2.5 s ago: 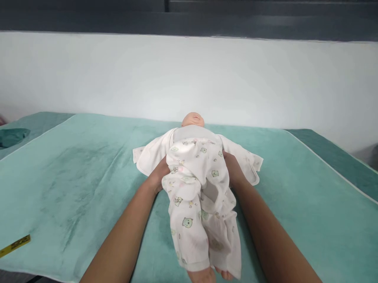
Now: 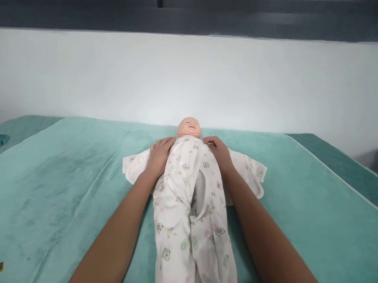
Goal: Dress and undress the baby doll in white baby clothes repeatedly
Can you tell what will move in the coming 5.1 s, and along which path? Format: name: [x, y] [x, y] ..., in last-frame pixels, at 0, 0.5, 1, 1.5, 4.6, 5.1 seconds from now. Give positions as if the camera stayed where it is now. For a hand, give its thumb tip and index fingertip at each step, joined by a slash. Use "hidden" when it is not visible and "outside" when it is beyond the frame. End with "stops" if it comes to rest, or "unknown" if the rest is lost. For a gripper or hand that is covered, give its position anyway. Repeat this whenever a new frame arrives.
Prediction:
left hand: [173, 150]/[179, 140] [171, 168]/[173, 164] [174, 176]/[181, 165] [181, 177]/[186, 164] unknown
right hand: [206, 145]/[205, 144] [212, 161]/[212, 167] [212, 168]/[205, 163] [208, 165]/[202, 159] [202, 162]/[200, 159] [204, 159]/[201, 159]

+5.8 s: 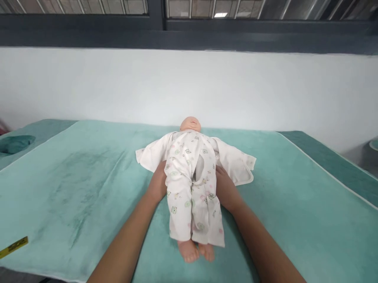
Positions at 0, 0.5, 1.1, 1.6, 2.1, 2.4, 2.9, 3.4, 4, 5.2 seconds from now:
baby doll: [191, 159] [188, 160] [190, 164] [189, 167] stops
white patterned baby pants: [193, 185] [188, 186] [191, 196] [187, 209] [183, 224] [187, 227] [191, 218] [195, 227] [197, 232] [183, 198]
left hand: [178, 171]/[180, 164] [180, 194]/[183, 184] [166, 188]/[170, 185] [166, 252]/[172, 238] [152, 280]/[158, 280] outside/[172, 260] [171, 275]/[174, 262] outside/[210, 281] [178, 254]/[179, 263] [157, 182]/[160, 178]
right hand: [204, 180]/[198, 170] [194, 183]/[191, 176] [206, 206]/[200, 199] [197, 258]/[184, 253] [192, 271]/[188, 281] outside [215, 270]/[214, 253] outside [217, 215]/[214, 214] [182, 134]/[181, 135]

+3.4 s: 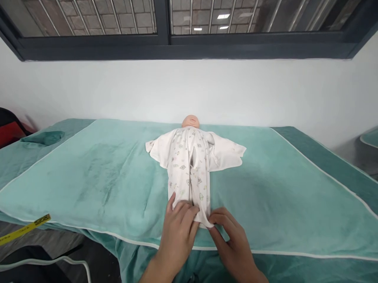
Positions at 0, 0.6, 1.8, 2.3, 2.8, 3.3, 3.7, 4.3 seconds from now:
white patterned baby shirt: [215, 150] [215, 150] [215, 150] [215, 150] [215, 150] [219, 154] [212, 150] [194, 151]
left hand: [194, 218]/[201, 215] [180, 200]/[181, 206] [165, 163]/[167, 161] [173, 172]/[179, 172] [171, 170]/[173, 172] [160, 165]/[163, 164] [159, 163]/[156, 159] [160, 162]/[159, 159]
right hand: [211, 225]/[208, 228] [207, 176]/[206, 177] [184, 127]/[184, 128] [209, 176]/[203, 172] [210, 176]/[208, 179] [234, 160]/[239, 157] [220, 140]/[222, 135] [187, 131]/[186, 132]

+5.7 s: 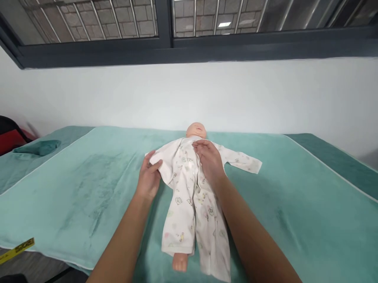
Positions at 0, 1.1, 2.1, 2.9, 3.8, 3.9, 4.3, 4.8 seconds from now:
white patterned baby shirt: [190, 160] [195, 161] [197, 164] [197, 164] [197, 165] [197, 165] [198, 163] [197, 162]
left hand: [163, 161]/[157, 152] [183, 136]/[186, 134] [196, 132]/[196, 134] [197, 133]/[196, 134] [193, 136]/[197, 134] [193, 136]/[197, 135] [192, 138]/[196, 139] [193, 142]/[193, 145]
right hand: [199, 146]/[199, 144] [196, 139]/[203, 144] [202, 133]/[200, 135] [199, 136]/[198, 136] [201, 138]/[201, 135] [201, 137]/[201, 136] [197, 146]/[204, 148] [197, 143]/[199, 147]

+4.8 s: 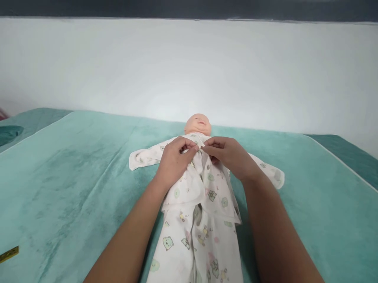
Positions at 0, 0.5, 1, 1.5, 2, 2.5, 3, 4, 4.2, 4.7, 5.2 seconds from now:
left hand: [197, 147]/[197, 151] [199, 145]/[196, 153] [199, 149]/[198, 153] [199, 153]/[199, 153] [198, 152]/[199, 153] [199, 148]/[198, 152] [194, 155]/[202, 150] [195, 151]/[199, 151] [196, 151]/[197, 152] [194, 150]/[197, 152] [191, 153]/[199, 156]
right hand: [203, 149]/[205, 154] [202, 153]/[202, 152] [204, 149]/[202, 154] [204, 155]/[201, 152] [204, 155]/[203, 150] [205, 158]/[202, 151] [202, 157]/[200, 150] [203, 156]/[200, 149] [203, 158]/[200, 150] [201, 149]/[200, 151] [199, 147]/[207, 155]

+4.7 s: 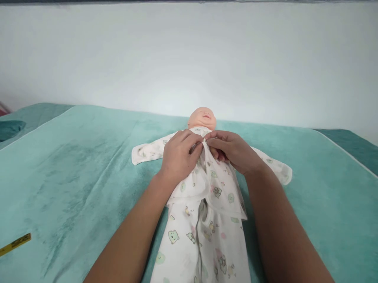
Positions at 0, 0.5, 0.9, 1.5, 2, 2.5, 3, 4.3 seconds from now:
left hand: [199, 144]/[202, 147] [196, 148]/[205, 150] [192, 144]/[200, 146] [201, 160]/[196, 164] [208, 159]/[203, 163] [211, 159]/[210, 159] [214, 162]/[210, 160] [213, 158]/[207, 156]
right hand: [206, 143]/[206, 145] [204, 141]/[213, 149] [205, 140]/[214, 146] [210, 165]/[217, 171] [213, 155]/[218, 164] [213, 155]/[217, 163] [209, 158]/[219, 164] [209, 171]/[212, 164]

